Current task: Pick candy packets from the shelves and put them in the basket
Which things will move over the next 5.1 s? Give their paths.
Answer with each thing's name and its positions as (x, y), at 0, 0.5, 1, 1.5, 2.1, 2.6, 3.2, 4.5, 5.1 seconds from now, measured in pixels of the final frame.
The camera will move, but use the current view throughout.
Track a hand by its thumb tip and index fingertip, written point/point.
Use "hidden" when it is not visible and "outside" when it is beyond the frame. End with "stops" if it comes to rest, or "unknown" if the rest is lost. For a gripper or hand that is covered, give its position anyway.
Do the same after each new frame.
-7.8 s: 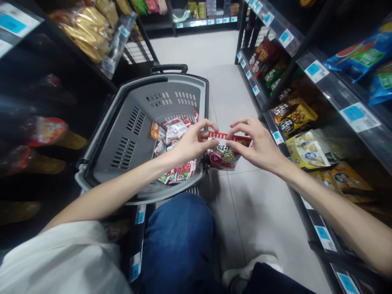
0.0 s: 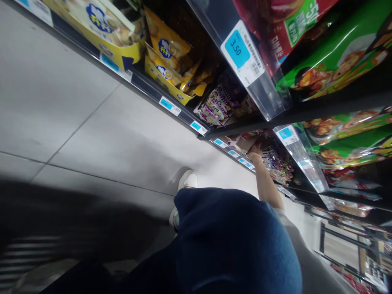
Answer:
right hand: (248, 152)/(251, 146) (246, 134)/(247, 140) unknown

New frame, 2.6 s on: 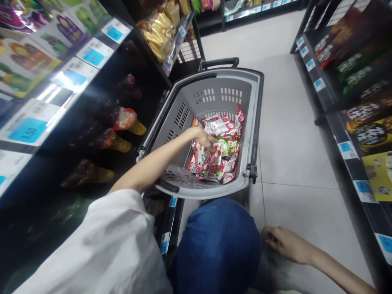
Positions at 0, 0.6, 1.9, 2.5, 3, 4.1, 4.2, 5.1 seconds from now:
red QQ candy packet: (202, 158) (254, 182) (278, 178) (268, 176) (265, 182) (252, 182) (252, 183) (266, 178)
left hand: (213, 154)/(215, 147) (260, 164)/(264, 163) (264, 161)/(258, 155) (258, 156)/(254, 150) (255, 170)/(253, 160) (257, 146)/(260, 146) (259, 153)/(249, 160) (247, 177)/(256, 152)
right hand: (268, 240)/(265, 242) (303, 166)/(279, 185) (297, 195)/(287, 221) (273, 209)/(271, 216) (259, 216)/(264, 234) (289, 190)/(281, 205) (287, 189)/(280, 204) (276, 198)/(282, 193)

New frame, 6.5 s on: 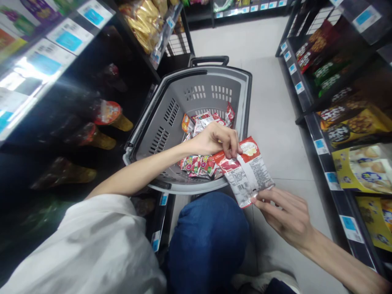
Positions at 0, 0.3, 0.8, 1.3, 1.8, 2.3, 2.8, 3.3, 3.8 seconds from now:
red QQ candy packet: (244, 172) (245, 173) (245, 173) (244, 167) (249, 164) (247, 164) (253, 165) (264, 152) (249, 157)
left hand: (238, 151)/(226, 161) (240, 154)/(226, 162) (239, 151)/(225, 161) (239, 145)/(223, 152) (233, 142)/(217, 143) (233, 144)/(220, 147) (237, 142)/(227, 140) (248, 133)/(242, 131) (242, 128)/(236, 131)
right hand: (262, 202)/(254, 205) (261, 203)/(254, 206) (265, 203)/(254, 205) (264, 196)/(254, 198) (267, 202)/(257, 204) (267, 200)/(256, 200) (273, 187)/(271, 186) (281, 167)/(279, 167) (265, 171)/(268, 179)

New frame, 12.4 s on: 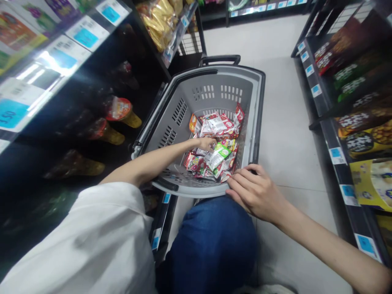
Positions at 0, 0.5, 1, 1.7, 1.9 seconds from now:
green QQ candy packet: (219, 155) (223, 154) (228, 132) (235, 121) (240, 130)
left hand: (212, 153)/(216, 145) (215, 175)/(223, 149) (230, 139)/(237, 136) (229, 102)/(256, 115) (237, 106)/(266, 116)
right hand: (227, 189)/(229, 184) (227, 189)/(229, 185) (227, 189)/(229, 185) (235, 180)/(227, 166) (236, 179)/(232, 165)

